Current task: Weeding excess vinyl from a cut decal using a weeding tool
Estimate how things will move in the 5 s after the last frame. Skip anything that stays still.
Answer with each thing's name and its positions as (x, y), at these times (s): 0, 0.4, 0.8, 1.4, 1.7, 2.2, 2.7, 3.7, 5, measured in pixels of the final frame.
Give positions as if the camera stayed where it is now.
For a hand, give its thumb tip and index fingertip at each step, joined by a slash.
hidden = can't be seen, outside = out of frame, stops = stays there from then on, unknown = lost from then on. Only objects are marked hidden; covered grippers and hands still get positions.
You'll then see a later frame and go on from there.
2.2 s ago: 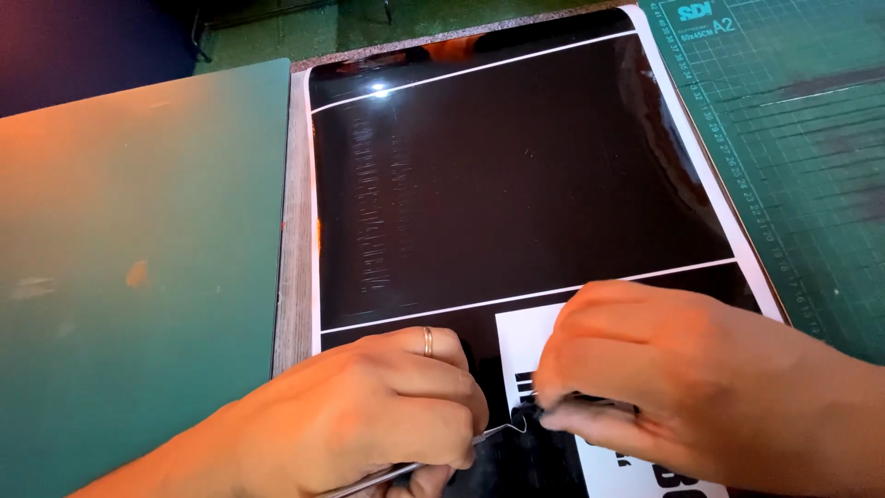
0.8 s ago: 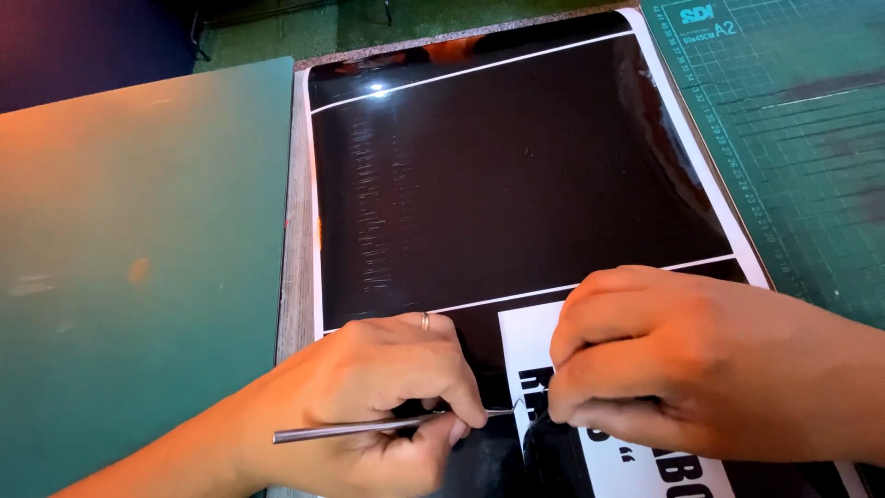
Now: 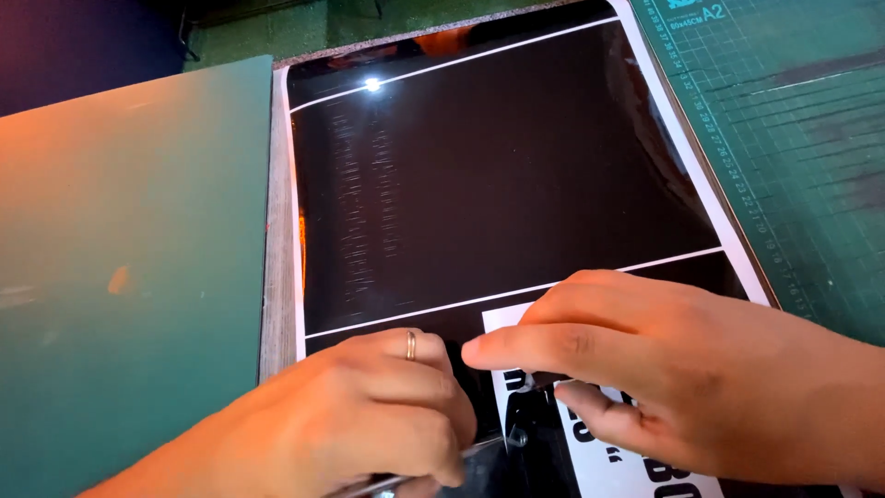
metal weeding hook tool: (408, 474) (425, 464) (412, 458) (412, 450) (413, 446) (413, 444) (407, 451) (392, 469) (380, 447)
strip of excess black vinyl: (532, 401) (540, 390) (528, 366) (526, 359) (527, 358) (523, 371) (532, 361) (551, 367) (546, 355)
left hand: (459, 460)/(440, 481) (473, 451)/(476, 466) (479, 438)/(486, 454) (478, 443)/(486, 449) (480, 435)/(486, 443) (476, 431)/(484, 445) (473, 435)/(480, 450) (462, 447)/(466, 469) (416, 425)/(443, 445)
right hand: (567, 403)/(482, 355) (594, 391)/(479, 352) (573, 409)/(480, 312) (572, 401)/(479, 291) (572, 398)/(480, 286) (571, 413)/(477, 297) (577, 403)/(475, 281) (580, 425)/(469, 305) (573, 417)/(475, 276)

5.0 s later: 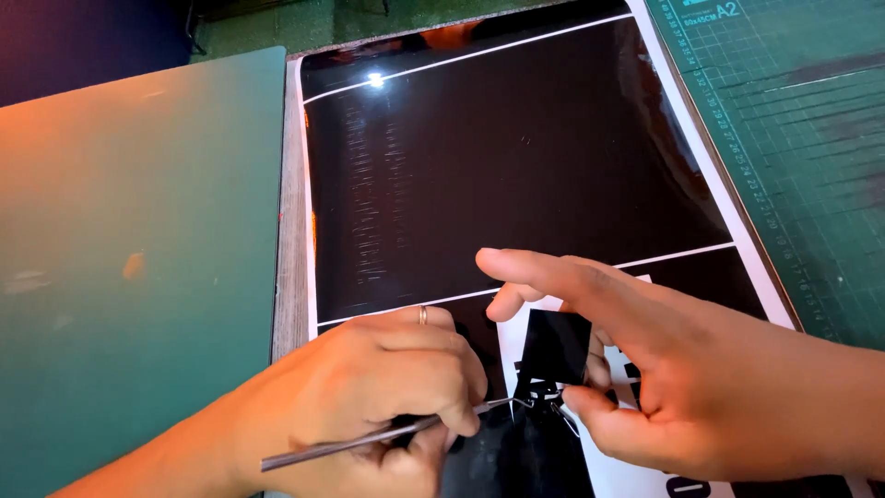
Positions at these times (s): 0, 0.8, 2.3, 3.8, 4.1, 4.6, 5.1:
metal weeding hook tool: (391, 433) (384, 463) (391, 412) (386, 416) (398, 413) (405, 397) (408, 390)
strip of excess black vinyl: (556, 347) (565, 390) (501, 362) (505, 387) (513, 345) (514, 346) (536, 338)
left hand: (427, 413)/(454, 432) (456, 436)/(455, 465) (439, 389)/(433, 405) (428, 383)/(435, 402) (460, 386)/(464, 403) (460, 374)/(469, 387) (451, 382)/(478, 378)
right hand: (581, 409)/(486, 268) (565, 396)/(495, 367) (553, 348)/(524, 368) (582, 360)/(505, 369) (557, 355)/(495, 313) (565, 355)/(492, 314) (570, 363)/(500, 302)

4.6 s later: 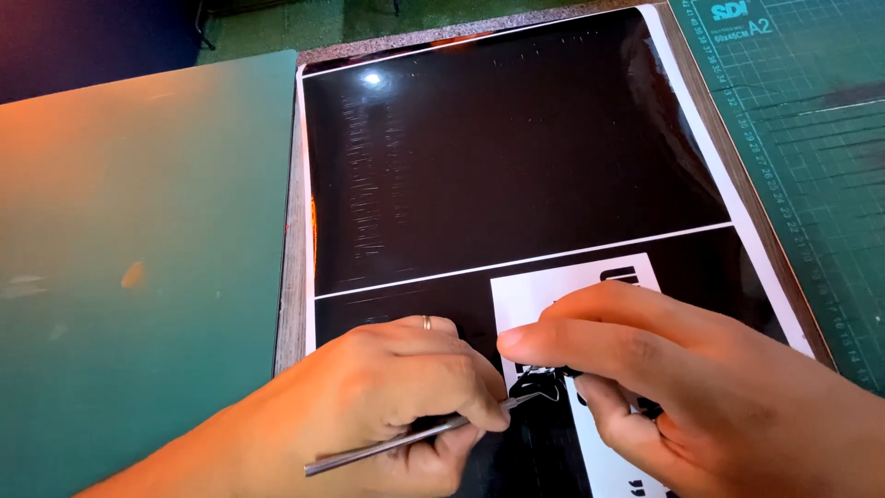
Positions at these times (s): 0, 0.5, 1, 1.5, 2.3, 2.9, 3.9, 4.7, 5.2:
metal weeding hook tool: (422, 434) (424, 424) (424, 411) (423, 423) (389, 449) (382, 451) (504, 425) stops
strip of excess black vinyl: (536, 380) (560, 371) (548, 372) (562, 343) (573, 357) (550, 411) (544, 400) (546, 400) (545, 411)
left hand: (480, 409)/(491, 427) (468, 415)/(499, 415) (461, 416)/(499, 412) (459, 418)/(493, 427) (435, 438)/(455, 454) (423, 436)/(451, 448) (488, 478)/(431, 495) (491, 478)/(439, 495) (488, 480)/outside
right hand: (589, 389)/(516, 347) (593, 397)/(524, 335) (586, 404)/(532, 294) (599, 401)/(532, 291) (604, 408)/(532, 300) (566, 392)/(537, 403) (567, 389)/(515, 383) (565, 405)/(515, 382) (564, 404)/(518, 393)

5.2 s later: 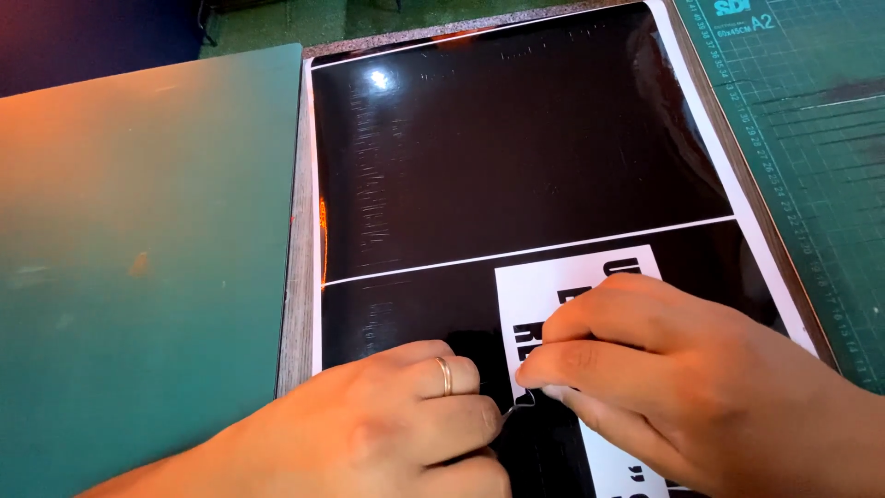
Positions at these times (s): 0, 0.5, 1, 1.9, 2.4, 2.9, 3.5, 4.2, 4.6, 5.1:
metal weeding hook tool: (512, 409) (423, 438) (424, 407) (422, 403) (407, 418) (396, 426) (384, 452) (402, 450) (417, 426) (421, 418)
strip of excess black vinyl: (550, 398) (546, 387) (554, 340) (537, 328) (539, 333) (541, 335) (588, 393) (579, 425) (560, 377) (572, 368)
left hand: (497, 461)/(445, 482) (476, 417)/(496, 438) (463, 410)/(502, 410) (456, 405)/(501, 410) (445, 415)/(484, 424) (419, 415)/(469, 427) (437, 426)/(449, 457) (458, 420)/(478, 449) (468, 417)/(493, 431) (461, 410)/(495, 424)
right hand: (569, 392)/(525, 381) (591, 360)/(516, 366) (573, 390)/(530, 249) (575, 394)/(524, 267) (580, 395)/(524, 291) (577, 416)/(516, 296) (563, 409)/(518, 355) (582, 391)/(529, 331) (579, 375)/(550, 370) (565, 391)/(544, 367)

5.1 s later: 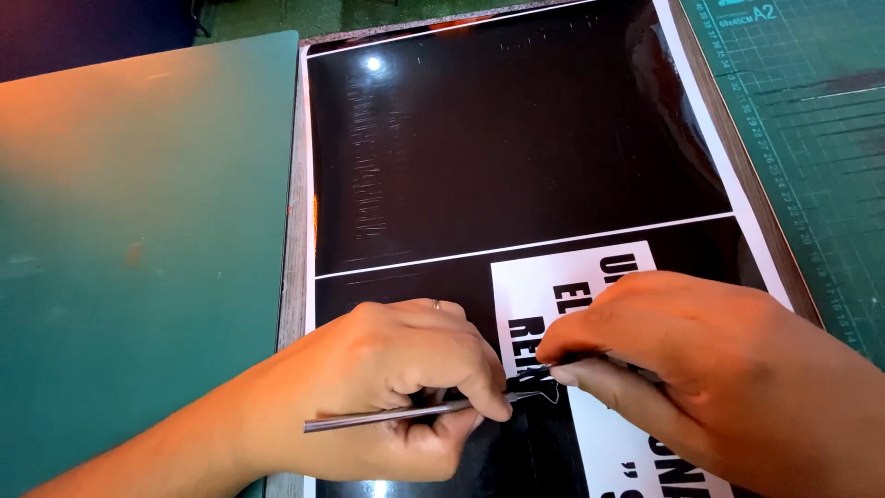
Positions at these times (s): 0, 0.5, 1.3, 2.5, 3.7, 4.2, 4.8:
metal weeding hook tool: (423, 411) (425, 402) (389, 427) (387, 445) (391, 441) (392, 444) (386, 395)
strip of excess black vinyl: (574, 360) (582, 360) (540, 399) (604, 405) (587, 383) (603, 424) (553, 416)
left hand: (463, 403)/(497, 416) (458, 403)/(500, 411) (437, 421)/(460, 443) (421, 416)/(451, 444) (419, 414)/(450, 440) (421, 416)/(453, 442) (421, 403)/(455, 413)
right hand: (567, 383)/(546, 359) (567, 384)/(545, 353) (599, 390)/(568, 386) (565, 414)/(537, 402) (566, 396)/(523, 377) (577, 403)/(536, 419) (617, 479)/(609, 469)

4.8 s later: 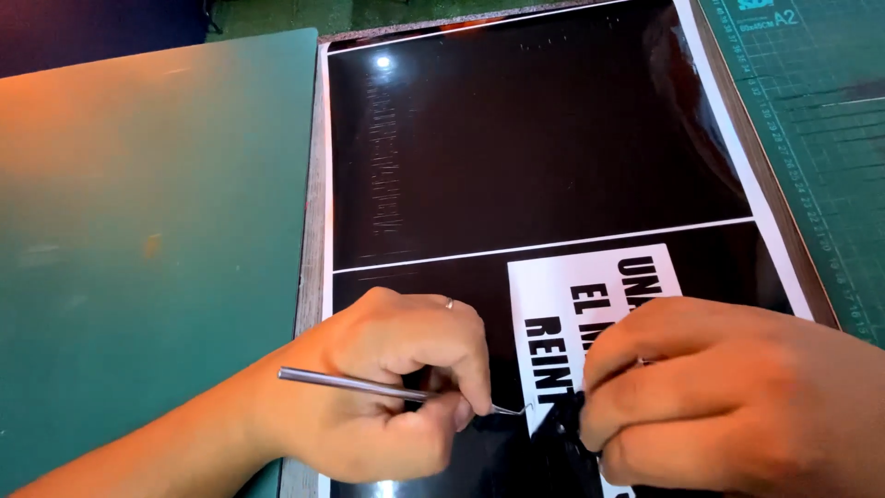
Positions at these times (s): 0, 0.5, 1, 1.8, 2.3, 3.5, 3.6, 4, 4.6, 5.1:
metal weeding hook tool: (401, 393) outside (491, 481) (496, 467) (495, 467) (466, 491) (463, 494) outside outside outside
strip of excess black vinyl: (567, 419) (606, 413) (597, 372) (592, 377) (597, 381) (588, 395) (586, 384) (580, 390) (593, 328) (611, 414)
left hand: (435, 402)/(469, 413) outside outside (473, 478)/outside (476, 484)/outside (505, 492)/(510, 468) (506, 491)/(513, 463) outside outside outside
right hand: (633, 483)/(621, 474) (577, 419)/(538, 394) (589, 384)/(535, 378) (574, 396)/(542, 397) (574, 402)/(548, 403) (594, 408)/(549, 407) (590, 402)/(546, 397) (584, 407)/(545, 410) (603, 341)/(572, 320) (599, 445)/(555, 428)

